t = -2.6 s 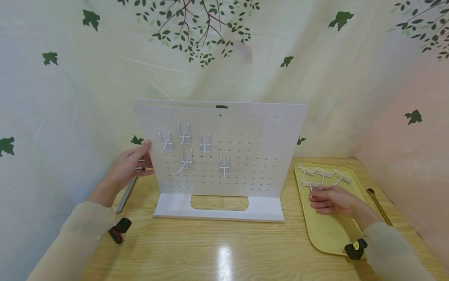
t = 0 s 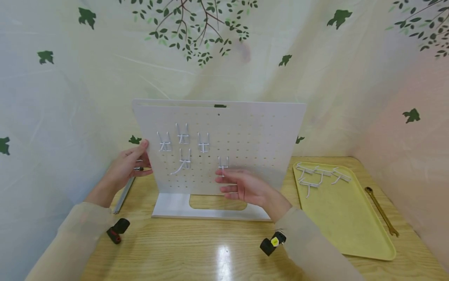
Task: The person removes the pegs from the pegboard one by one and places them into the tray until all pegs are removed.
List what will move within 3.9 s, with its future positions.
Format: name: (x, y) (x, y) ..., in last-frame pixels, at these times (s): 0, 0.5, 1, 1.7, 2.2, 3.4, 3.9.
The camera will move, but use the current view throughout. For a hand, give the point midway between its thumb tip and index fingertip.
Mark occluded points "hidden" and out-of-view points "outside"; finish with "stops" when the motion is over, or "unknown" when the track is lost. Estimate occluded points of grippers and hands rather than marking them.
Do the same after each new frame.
white pegboard hook: (223, 166) (223, 166) (223, 166) (228, 167) (251, 160) (318, 163) (330, 175)
right hand: (220, 173) (220, 173) (220, 173) (224, 174) (246, 170) (313, 172) (325, 183)

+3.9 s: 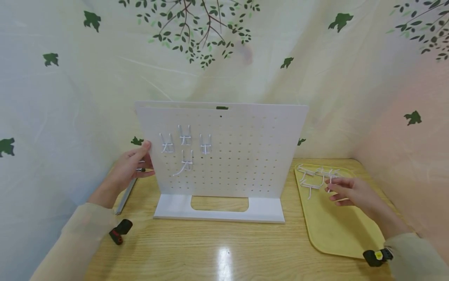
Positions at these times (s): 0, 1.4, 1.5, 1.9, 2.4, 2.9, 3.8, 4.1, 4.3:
white pegboard hook: (331, 176) (330, 195) stops
right hand: (327, 185) (330, 202) (330, 202) (331, 203) (321, 183) (271, 163) (202, 150) stops

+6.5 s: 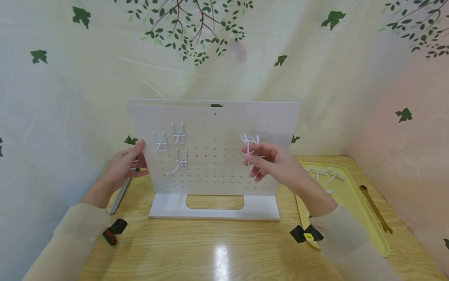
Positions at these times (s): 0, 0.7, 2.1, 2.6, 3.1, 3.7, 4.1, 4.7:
white pegboard hook: (249, 142) (305, 148) (342, 189) (336, 190) stops
right hand: (245, 156) (299, 161) (338, 193) (335, 197) (335, 196) (336, 196) (340, 197) (332, 181)

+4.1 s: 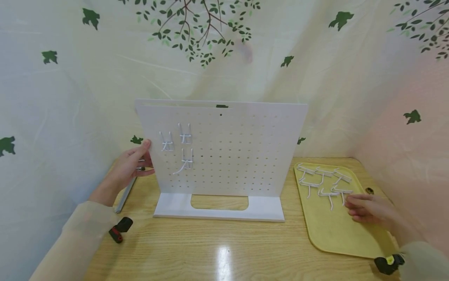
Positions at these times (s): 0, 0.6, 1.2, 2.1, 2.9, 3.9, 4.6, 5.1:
right hand: (346, 199) (338, 183) (302, 173) (237, 152) (187, 141) (179, 141) (179, 140) (185, 136)

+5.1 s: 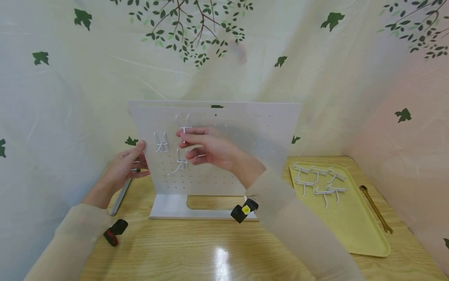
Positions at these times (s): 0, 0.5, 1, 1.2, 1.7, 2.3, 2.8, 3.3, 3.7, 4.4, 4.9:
white pegboard hook: (184, 128) (214, 124) (259, 126) (274, 131) (307, 147) (318, 179) (314, 191) (310, 202) (311, 204) (311, 204) hidden
right hand: (180, 137) (210, 135) (254, 138) (269, 142) (302, 158) (315, 186) (312, 198) (312, 210) (312, 212) (314, 212) (293, 198)

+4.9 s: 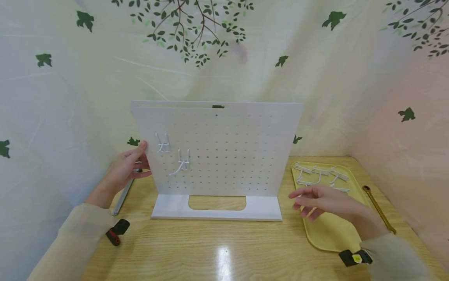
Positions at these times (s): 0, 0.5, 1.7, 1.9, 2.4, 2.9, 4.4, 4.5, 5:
long white pegboard hook: (182, 163) (182, 163) (182, 163) (182, 163) (182, 163) (182, 163) (235, 155) (242, 156) (285, 164)
right hand: (294, 199) (243, 183) (168, 170) (168, 170) (168, 169) (171, 171) (227, 170) (236, 170) (281, 181)

